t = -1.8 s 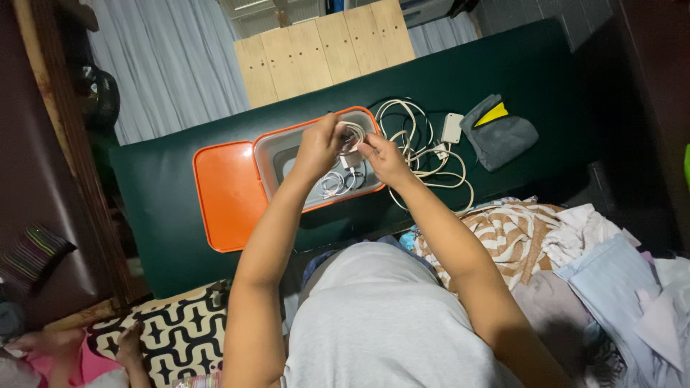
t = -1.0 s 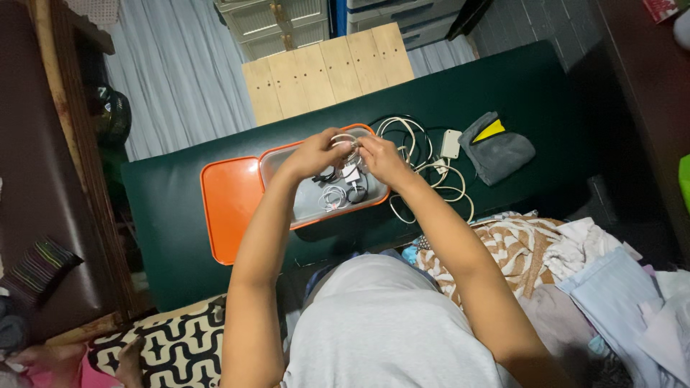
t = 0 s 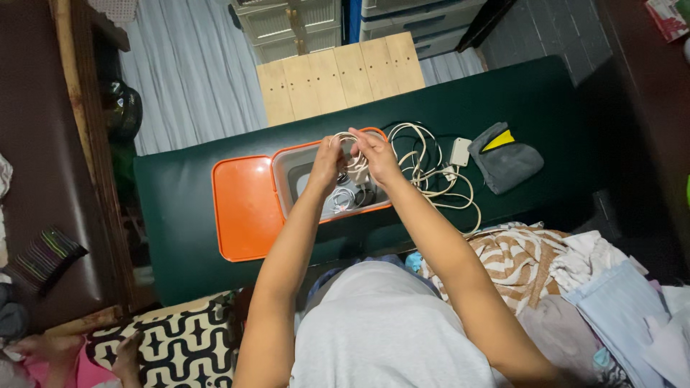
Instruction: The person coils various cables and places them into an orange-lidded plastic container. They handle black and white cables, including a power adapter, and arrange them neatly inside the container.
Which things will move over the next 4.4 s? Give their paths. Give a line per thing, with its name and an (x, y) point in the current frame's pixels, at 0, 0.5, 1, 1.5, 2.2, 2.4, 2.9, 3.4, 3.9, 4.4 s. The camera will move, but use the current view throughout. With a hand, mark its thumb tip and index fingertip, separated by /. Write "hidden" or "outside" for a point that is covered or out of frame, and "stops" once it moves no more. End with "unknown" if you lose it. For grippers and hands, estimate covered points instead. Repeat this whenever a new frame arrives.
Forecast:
white USB charging cable: (351, 151) (342, 160) (353, 162) (365, 151) (398, 151) (396, 153) (382, 149) (368, 155) (342, 169) (321, 178)
small white USB plug adapter: hidden hidden hidden (349, 124) (386, 137) (392, 133) hidden hidden hidden (325, 199)
left hand: (333, 136)/(340, 145) (334, 144)/(342, 149) (343, 146)/(352, 142) (348, 137)/(355, 132) (386, 155)/(394, 149) (385, 168)/(392, 147) (378, 145)/(385, 137) (365, 136)/(370, 141) (346, 151)/(342, 148) (312, 152)/(312, 157)
right hand: (358, 141)/(350, 131) (348, 148)/(339, 141) (359, 145)/(352, 139) (366, 191)/(362, 194) (397, 162)/(389, 159) (403, 155)/(394, 157) (384, 158)/(377, 162) (372, 166)/(375, 151) (347, 167)/(345, 155) (319, 166)/(316, 170)

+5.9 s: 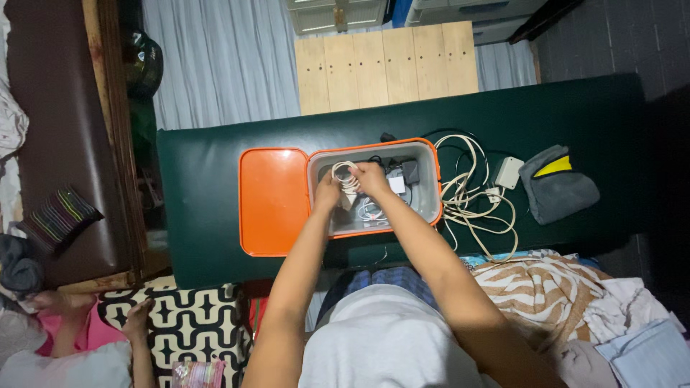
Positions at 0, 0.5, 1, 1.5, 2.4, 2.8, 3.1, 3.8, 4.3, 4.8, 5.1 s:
white USB charging cable: (345, 177) (358, 173) (355, 175) (361, 176) (357, 181) (360, 172) (364, 166) (362, 160) (365, 160) (368, 163) (371, 163)
small white USB plug adapter: (347, 200) hidden hidden hidden (368, 206) (364, 199) (361, 201) (363, 193) (367, 190) stops
left hand: (337, 176)/(339, 168) (340, 180)/(342, 174) (338, 167)/(337, 163) (353, 181)/(347, 177) (349, 169)/(355, 163) (356, 189)/(351, 151) (361, 179)/(363, 161) (357, 167)/(362, 167) (358, 170)/(359, 165) stops
right hand: (349, 168)/(346, 171) (370, 164)/(368, 162) (366, 169)/(365, 162) (369, 168)/(367, 162) (364, 175)/(362, 173) (369, 165)/(362, 164) (373, 158)/(368, 165) (372, 164)/(369, 154) (368, 179)/(368, 175) stops

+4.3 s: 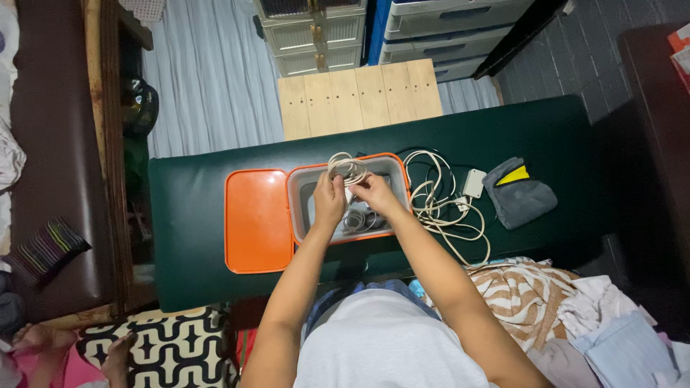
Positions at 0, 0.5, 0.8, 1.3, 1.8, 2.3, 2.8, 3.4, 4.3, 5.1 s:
white USB charging cable: (346, 168) (348, 170) (350, 170) (355, 171) (353, 169) (362, 166) (392, 151) (359, 167) (350, 176) (382, 179)
small white USB plug adapter: (348, 196) (349, 197) (351, 197) (353, 197) (352, 195) (350, 193) (339, 204) (329, 214) (332, 223) (332, 223)
left hand: (339, 176)/(340, 172) (339, 175)/(339, 170) (340, 176)/(341, 168) (345, 178)/(345, 177) (346, 174)/(342, 176) (359, 194)/(350, 192) (346, 208)/(335, 202) (331, 211)/(321, 203) (342, 188)/(339, 169) (372, 164)/(371, 169)
right hand: (350, 187)/(350, 183) (347, 186)/(346, 186) (348, 184)/(345, 183) (351, 185)/(348, 184) (350, 182)/(348, 183) (359, 180)/(355, 178) (387, 164)/(383, 161) (357, 181)/(353, 181) (350, 190)/(347, 192) (398, 181)/(386, 172)

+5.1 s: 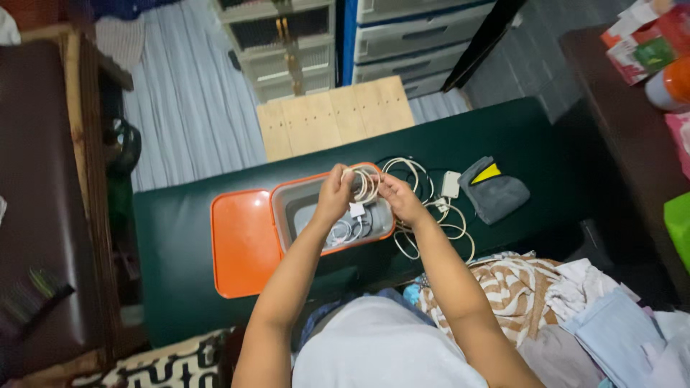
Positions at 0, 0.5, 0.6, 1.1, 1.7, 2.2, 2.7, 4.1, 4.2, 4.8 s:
white USB charging cable: (363, 185) (369, 198) (368, 206) (380, 221) (382, 227) (386, 217) (385, 233) (361, 239) (364, 243) (429, 250)
left hand: (352, 173)/(352, 178) (357, 194)/(360, 183) (352, 194)/(362, 185) (364, 207)/(380, 206) (378, 212)/(386, 204) (377, 197)/(380, 189) (387, 220)/(391, 190) (335, 228)/(351, 207) (348, 235)/(356, 217) (388, 260)/(404, 223)
right hand: (378, 185)/(366, 179) (370, 197)/(365, 189) (371, 205)/(365, 195) (385, 209)/(375, 201) (401, 202)/(395, 190) (397, 204)/(392, 195) (400, 202)/(399, 193) (455, 204)/(455, 199) (471, 197)/(471, 192) (452, 201)/(455, 199)

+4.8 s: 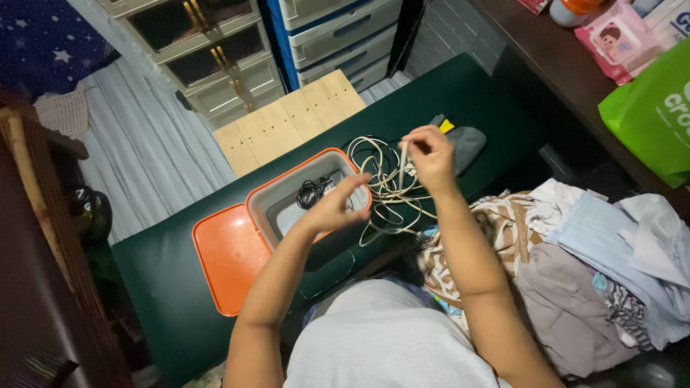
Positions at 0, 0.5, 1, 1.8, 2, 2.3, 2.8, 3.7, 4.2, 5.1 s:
white USB charging cable: (397, 194) (364, 201) (378, 187) (341, 182) (341, 183) (355, 178) (339, 170) (357, 171) (375, 175) (365, 159)
left hand: (364, 218)/(369, 179) (360, 151)/(366, 154) (345, 159)/(356, 169) (334, 157)/(344, 168) (332, 159)/(340, 177) (346, 176)/(363, 183) (339, 161)/(347, 156) (351, 157)/(374, 158) (358, 141)/(404, 159) (363, 149)/(372, 136)
right hand: (404, 143)/(405, 139) (382, 183)/(378, 169) (391, 164)/(398, 176) (348, 206)/(352, 212) (362, 195)/(360, 193) (373, 161)/(384, 162) (353, 190)/(357, 180) (388, 200)/(374, 185) (381, 189)/(371, 188) (371, 182)/(372, 184)

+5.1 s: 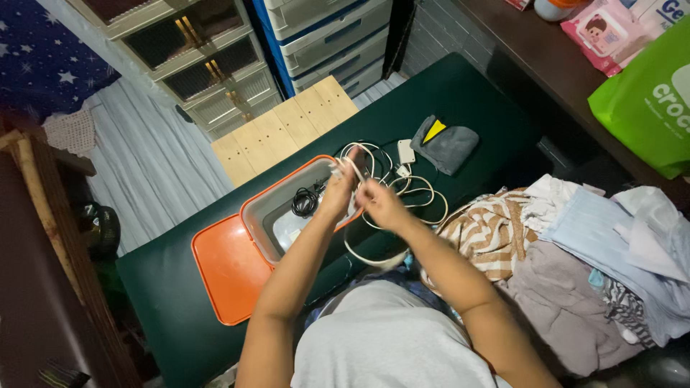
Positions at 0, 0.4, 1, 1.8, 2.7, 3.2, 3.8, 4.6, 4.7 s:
white USB charging cable: (350, 172) (343, 175) (352, 173) (346, 161) (332, 160) (349, 166) (353, 167) (353, 160) (354, 160)
left hand: (347, 163)/(357, 148) (328, 151)/(360, 151) (354, 168)/(363, 168) (320, 153)/(338, 158) (301, 158)/(318, 166) (314, 155)/(335, 174) (328, 148)/(341, 164) (343, 161)/(351, 166) (345, 162)/(353, 165)
right hand: (357, 195)/(359, 197) (370, 217)/(363, 224) (365, 165)/(366, 170) (364, 189)/(364, 184) (364, 185)/(362, 185) (370, 170)/(365, 170) (361, 173)/(359, 173) (365, 160)/(374, 154) (367, 157)/(375, 151)

